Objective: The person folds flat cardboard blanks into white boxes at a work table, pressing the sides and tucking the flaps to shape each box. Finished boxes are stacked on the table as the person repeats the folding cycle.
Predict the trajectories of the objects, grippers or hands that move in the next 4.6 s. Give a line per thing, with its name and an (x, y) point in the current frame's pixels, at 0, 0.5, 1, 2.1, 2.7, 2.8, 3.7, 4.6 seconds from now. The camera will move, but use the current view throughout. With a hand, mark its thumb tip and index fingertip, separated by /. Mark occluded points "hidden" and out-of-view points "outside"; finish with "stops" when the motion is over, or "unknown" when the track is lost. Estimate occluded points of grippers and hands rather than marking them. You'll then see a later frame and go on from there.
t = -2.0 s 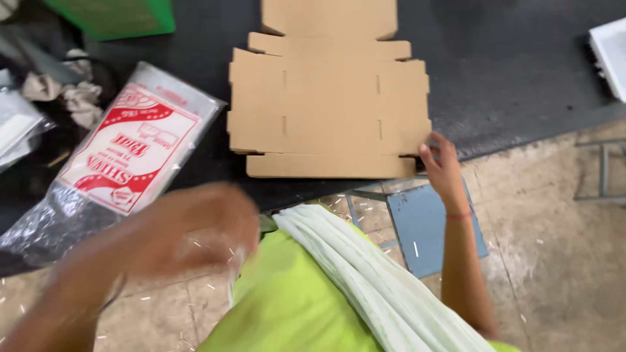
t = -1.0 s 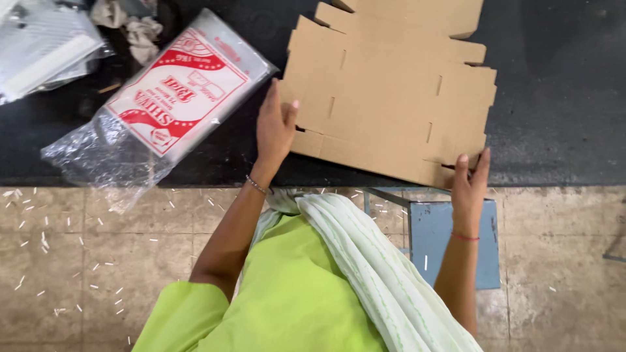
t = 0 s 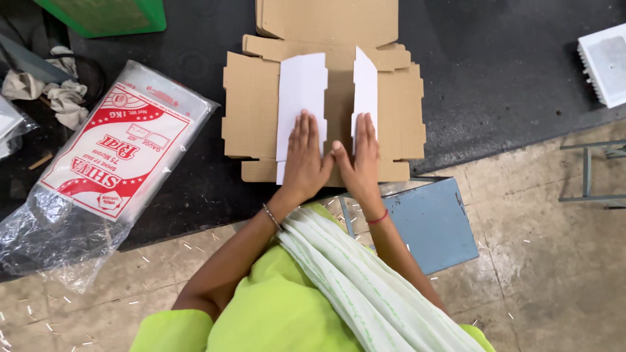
cardboard box blank, white outside: (333, 108) (331, 115) (327, 99) (324, 104) (324, 104) (322, 106) (329, 95) (328, 105)
left hand: (328, 149)/(309, 115) (303, 85)/(272, 61) (291, 47)/(268, 28) (252, 10)/(269, 32) (279, 171)/(290, 144) (282, 168)/(287, 141) outside/(299, 3) (274, 35)/(272, 30)
right hand: (345, 145)/(364, 116) (386, 86)/(374, 90) (369, 62)/(378, 55) (426, 55)/(392, 66) (348, 184)/(350, 171) (330, 190)/(330, 174) (336, 158)/(330, 152) (333, 160)/(324, 153)

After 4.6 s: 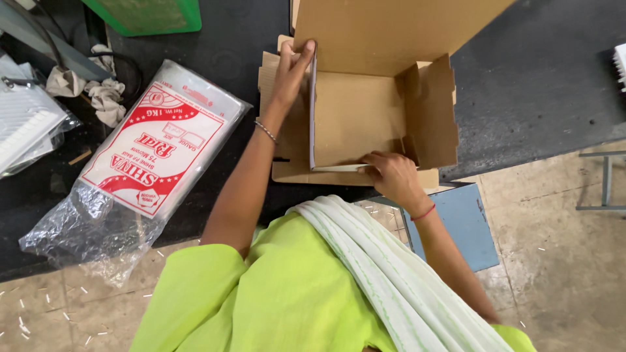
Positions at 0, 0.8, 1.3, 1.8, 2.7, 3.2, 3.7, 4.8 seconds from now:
cardboard box blank, white outside: (360, 112) (363, 113) (396, 97) (387, 97) (362, 110) (364, 98) (355, 85) (374, 85)
left hand: (314, 42)/(309, 37) (317, 89)/(302, 63) (372, 148)/(361, 126) (340, 127)/(337, 115) (347, 141)/(345, 128) (377, 167)/(360, 157) (359, 127)/(355, 106) (421, 133)/(414, 119)
right hand: (366, 170)/(357, 162) (331, 169)/(345, 149) (382, 153)/(385, 144) (357, 154)/(363, 148) (424, 160)/(425, 128) (429, 138)/(416, 135) (416, 121)/(405, 99) (420, 118)/(416, 103)

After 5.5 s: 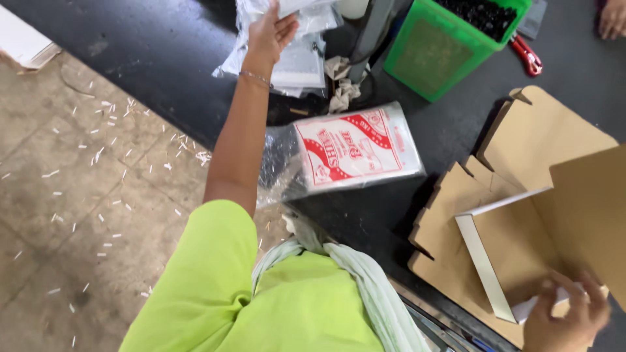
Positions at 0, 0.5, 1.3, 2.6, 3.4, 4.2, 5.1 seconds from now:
cardboard box blank, white outside: (528, 244) (523, 255) (523, 255) (517, 264) (519, 267) (613, 252) (615, 248)
white square light panel in clear plastic bag: (289, 8) (287, 5) (568, 251) (505, 260) hidden hidden hidden
left hand: outside/(287, 2) (268, 29)/(267, 28) (438, 222)/(441, 212) (568, 169)/(577, 151) (428, 260)/(470, 230) (579, 182)/(586, 157) (610, 153)/(597, 144)
right hand: (548, 295)/(552, 286) (464, 229)/(464, 222) (560, 278)/(599, 284) outside (493, 343)/(535, 314) outside outside

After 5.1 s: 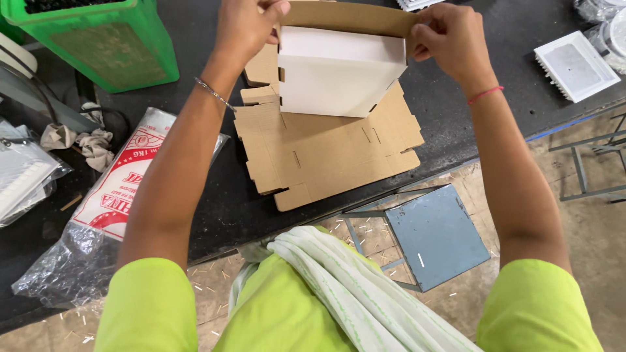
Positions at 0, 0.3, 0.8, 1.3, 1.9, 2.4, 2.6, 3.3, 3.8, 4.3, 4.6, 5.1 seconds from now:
cardboard box blank, white outside: (339, 66) (336, 66) (337, 60) (331, 66) (336, 79) (346, 137) (414, 112) (504, 95) (494, 99) stops
left hand: (285, 5)/(277, 5) (288, 8)/(279, 8) (290, 20)/(278, 17) (286, 39)/(277, 37) (286, 82)/(281, 80) (270, 198)/(267, 192) (262, 199)/(257, 193) (266, 180)/(243, 168) (247, 160)/(229, 147) (249, 165)/(229, 152) (247, 168)/(230, 158) (244, 176)/(224, 159)
right hand: (419, 26)/(416, 22) (417, 30)/(415, 22) (414, 38)/(413, 24) (396, 56)/(408, 50) (395, 128)/(386, 131) (400, 142)/(388, 141) (472, 122)/(459, 121) (454, 117)/(482, 92) (331, 133)/(351, 104) (262, 98)/(268, 68) (323, 197)/(321, 173) (403, 147)/(420, 138)

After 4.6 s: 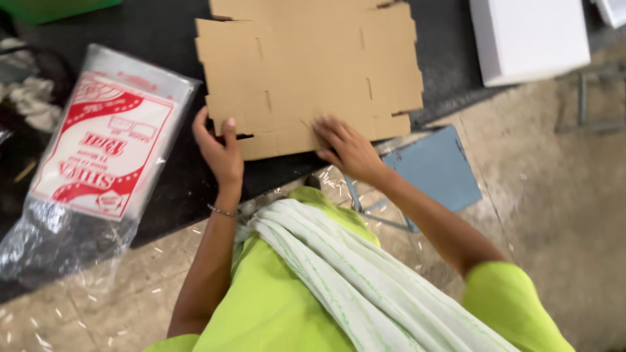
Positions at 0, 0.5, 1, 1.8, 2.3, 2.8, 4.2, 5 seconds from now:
cardboard box blank, white outside: (313, 70) (309, 72) (318, 73) (340, 55) (327, 57) (320, 57) (317, 70) (316, 57)
left hand: (230, 120)/(208, 108) (227, 131)/(201, 112) (234, 116)/(211, 104) (306, 109)/(289, 76) (308, 62)/(293, 53) outside outside (292, 137)/(286, 111)
right hand: (319, 150)/(316, 123) (411, 89)/(430, 77) (418, 75)/(432, 66) (385, 90)/(389, 70) (370, 51)/(355, 60) (359, 4)/outside outside (333, 153)/(331, 132)

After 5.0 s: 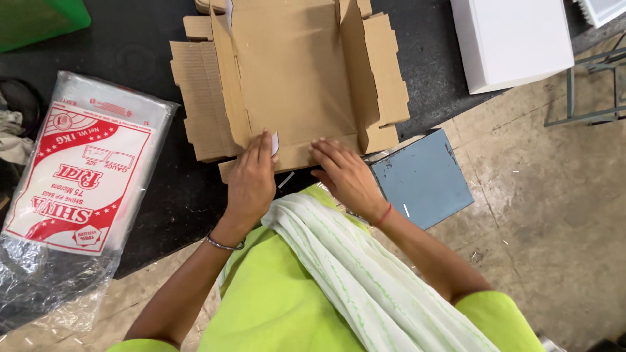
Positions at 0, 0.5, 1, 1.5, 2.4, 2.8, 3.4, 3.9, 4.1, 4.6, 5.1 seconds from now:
cardboard box blank, white outside: (293, 78) (296, 77) (296, 80) (300, 77) (302, 87) (324, 69) (337, 63) (302, 86) (293, 79) (281, 58) (283, 47)
left hand: (275, 158)/(267, 131) (173, 24)/(195, 19) outside/(217, 4) (225, 11)/(224, 25) (251, 66)/(226, 34) (275, 101)/(255, 91) (318, 118)/(305, 105) (292, 116)/(294, 92) (288, 136)/(290, 133) (317, 141)/(293, 115) (309, 110)/(298, 112)
right hand: (317, 173)/(314, 152) (322, 136)/(315, 132) (324, 137)/(316, 132) (325, 138)/(316, 133) (294, 155)/(297, 136) (317, 135)/(313, 116) (327, 124)/(335, 121) (411, 90)/(385, 58) (382, 95)/(376, 68) (363, 86)/(353, 71) (358, 73)/(349, 68)

